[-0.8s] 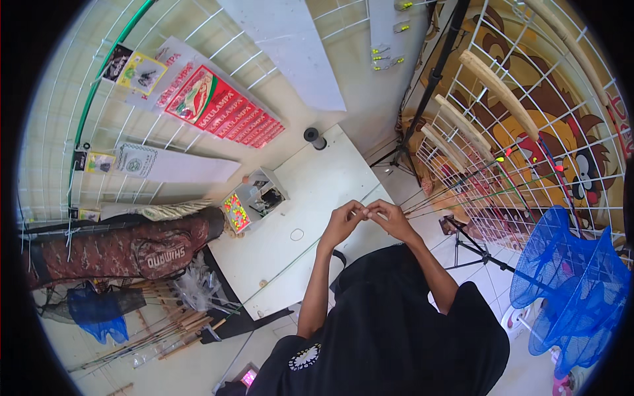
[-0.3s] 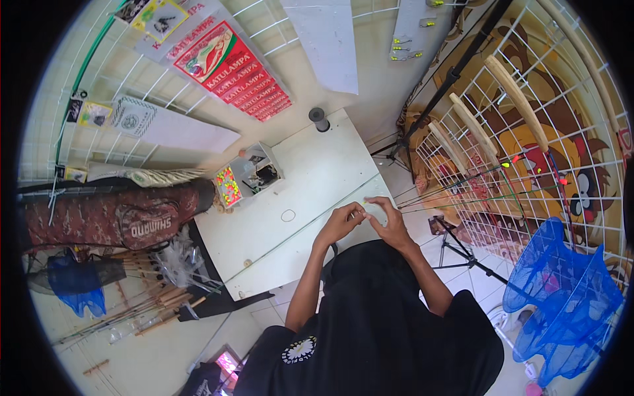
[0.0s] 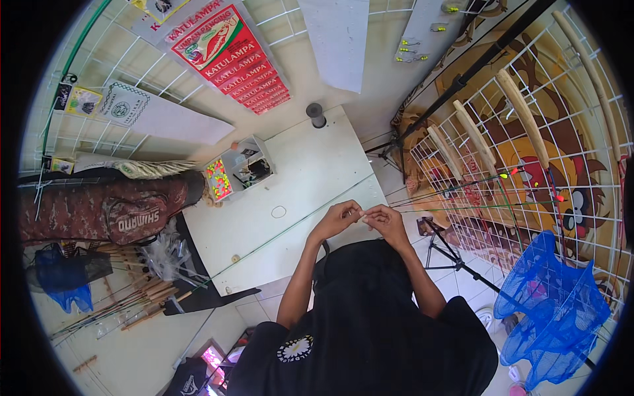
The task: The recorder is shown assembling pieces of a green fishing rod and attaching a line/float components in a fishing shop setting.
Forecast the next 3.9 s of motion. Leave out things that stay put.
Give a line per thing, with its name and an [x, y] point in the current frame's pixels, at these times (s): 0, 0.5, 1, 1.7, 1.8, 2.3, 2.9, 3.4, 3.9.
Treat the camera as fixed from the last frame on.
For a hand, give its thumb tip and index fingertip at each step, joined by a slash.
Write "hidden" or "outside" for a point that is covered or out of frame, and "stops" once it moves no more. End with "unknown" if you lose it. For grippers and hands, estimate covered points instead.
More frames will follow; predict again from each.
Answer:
thin green fishing rod: [286, 230] [286, 230] [284, 224] [256, 260] [252, 268] [234, 296] [225, 305] [228, 304] [228, 301]
left hand: [363, 214]/[361, 216] [356, 192]/[351, 185] [351, 183]/[350, 182] [343, 201]/[344, 197] [345, 206]/[345, 202] [350, 233]/[347, 224] [345, 242]/[344, 234] [340, 254]/[333, 257] [343, 264]/[333, 266]
right hand: [365, 219]/[366, 215] [397, 203]/[398, 203] [403, 188]/[403, 183] [374, 211]/[368, 204] [378, 215]/[368, 209] [383, 232]/[368, 225] [380, 238]/[370, 229] [387, 236]/[370, 229] [389, 234]/[375, 229]

